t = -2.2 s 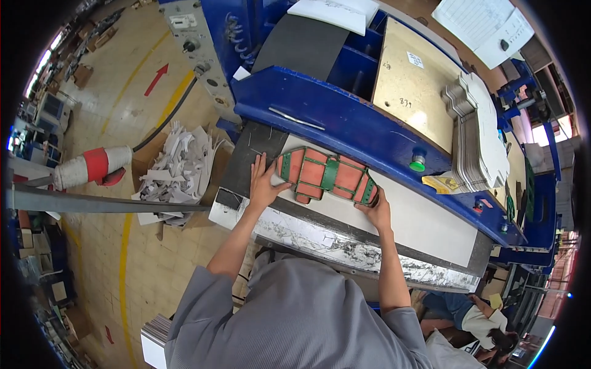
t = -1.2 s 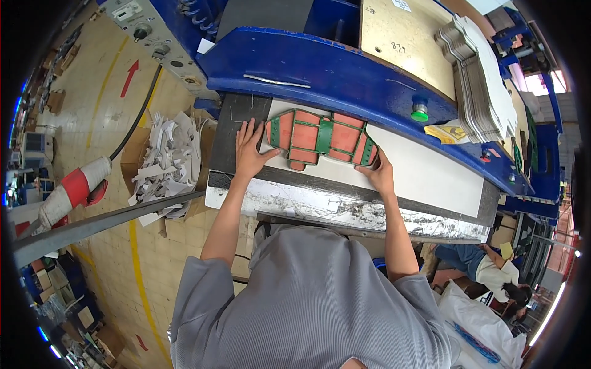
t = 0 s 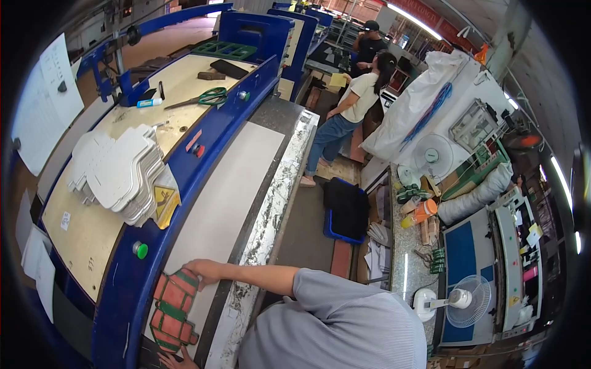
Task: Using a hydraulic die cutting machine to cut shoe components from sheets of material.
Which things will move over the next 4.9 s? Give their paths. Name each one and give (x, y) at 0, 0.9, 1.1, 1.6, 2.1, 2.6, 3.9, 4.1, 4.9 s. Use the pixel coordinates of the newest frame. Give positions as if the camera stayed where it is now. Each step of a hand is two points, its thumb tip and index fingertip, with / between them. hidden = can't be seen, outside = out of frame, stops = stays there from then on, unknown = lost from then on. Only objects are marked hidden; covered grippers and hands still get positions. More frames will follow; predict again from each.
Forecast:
green and red cutting die: (174, 310) (181, 292) (181, 292) (181, 292) (181, 292) (181, 292) (171, 317) (171, 314) (173, 313)
right hand: (202, 292)/(184, 276) (221, 290)/(210, 273) (242, 284)/(236, 275) (247, 274)/(250, 274) (246, 275)/(252, 275) (246, 275)/(250, 274) (206, 278)/(187, 263) stops

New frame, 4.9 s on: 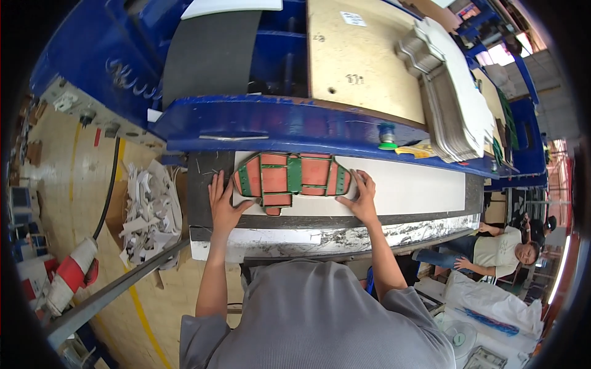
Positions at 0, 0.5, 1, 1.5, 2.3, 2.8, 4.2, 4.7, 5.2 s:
green and red cutting die: (292, 177) (289, 161) (289, 161) (289, 161) (289, 161) (287, 188) (302, 184) (317, 228) (395, 213)
sliding press table with worn metal edge: (328, 235) (334, 201) (380, 193) (406, 189) (367, 218) (352, 244) stops
left hand: (249, 199)/(233, 178) (275, 208)/(271, 212) (262, 184)/(256, 187) (257, 176)/(250, 179) (258, 222)/(252, 225) (254, 213)/(229, 170) (256, 194)/(244, 173) (260, 195)/(243, 187) (244, 195)/(229, 189)
right hand: (340, 200)/(354, 173) (383, 141)/(377, 151) (308, 212)/(317, 198) (302, 195)/(310, 179) (309, 242)/(313, 233) (279, 216)/(279, 189) (287, 218)/(275, 178) (328, 269)/(299, 240) (446, 206)/(426, 202)

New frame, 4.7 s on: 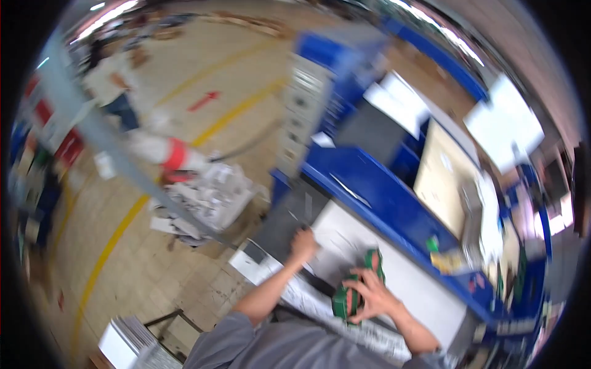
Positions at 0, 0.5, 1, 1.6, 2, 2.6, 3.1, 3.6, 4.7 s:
green and red cutting die: (358, 286) (404, 316) (394, 299) (400, 296) (400, 280) (403, 281) (404, 279) (404, 280) (413, 276)
sliding press table with worn metal edge: (319, 300) (319, 300) (319, 300) (319, 300) (319, 300) (319, 300) (319, 300) (319, 300) (396, 322)
left hand: (320, 247)/(312, 234) (314, 237)/(306, 226) (349, 293)/(351, 279) (375, 285)/(378, 264) (369, 272)/(371, 259) (376, 275)/(376, 261) (375, 275)/(375, 259) (375, 275)/(375, 259) (362, 289)/(364, 278)
right hand: (352, 316)/(351, 281) (446, 319)/(431, 316) (408, 327)/(417, 324) (404, 319)/(426, 306) (407, 299)/(426, 287) (410, 302)/(427, 293) (412, 300)/(425, 290) (413, 299)/(424, 290) (459, 316)/(458, 315)

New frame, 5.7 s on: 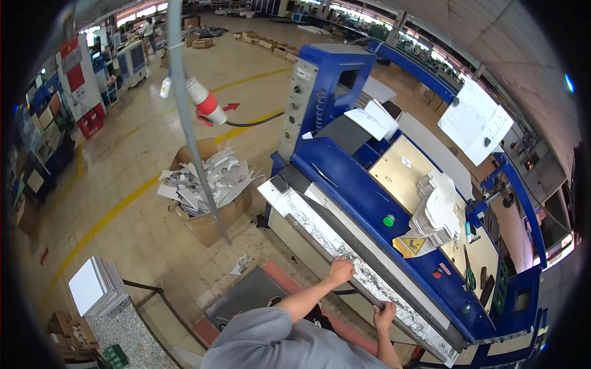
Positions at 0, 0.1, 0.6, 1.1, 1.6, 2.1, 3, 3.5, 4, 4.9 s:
green and red cutting die: (379, 255) (379, 255) (379, 255) (379, 255) (370, 266) (382, 276) (379, 319) (387, 313) stops
sliding press table with worn metal edge: (356, 266) (358, 265) (357, 269) (331, 307) (330, 342) stops
left hand: (352, 269)/(349, 271) (354, 270)/(351, 271) (345, 273)/(343, 273) (331, 262)/(324, 263) (343, 237)/(341, 226) (342, 238)/(341, 225) (357, 281)/(358, 271) (357, 313)/(368, 291) stops
right hand: (375, 306)/(382, 303) (376, 307)/(383, 305) (371, 307)/(378, 307) (358, 307)/(362, 308) (340, 260)/(356, 247) (355, 294)/(371, 269) (398, 339)/(382, 340) (394, 342)/(405, 333) (389, 343)/(403, 336) (390, 346)/(401, 341)

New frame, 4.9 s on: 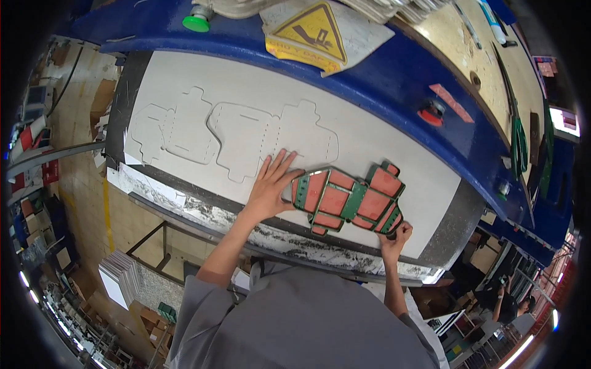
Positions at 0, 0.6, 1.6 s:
sliding press table with worn metal edge: (263, 235) (263, 235) (309, 254)
left hand: (297, 205)/(301, 173) (284, 214)/(278, 179) (300, 236)/(293, 229)
right hand: (378, 231)/(394, 223) (388, 233)/(415, 222) (346, 260)/(368, 250)

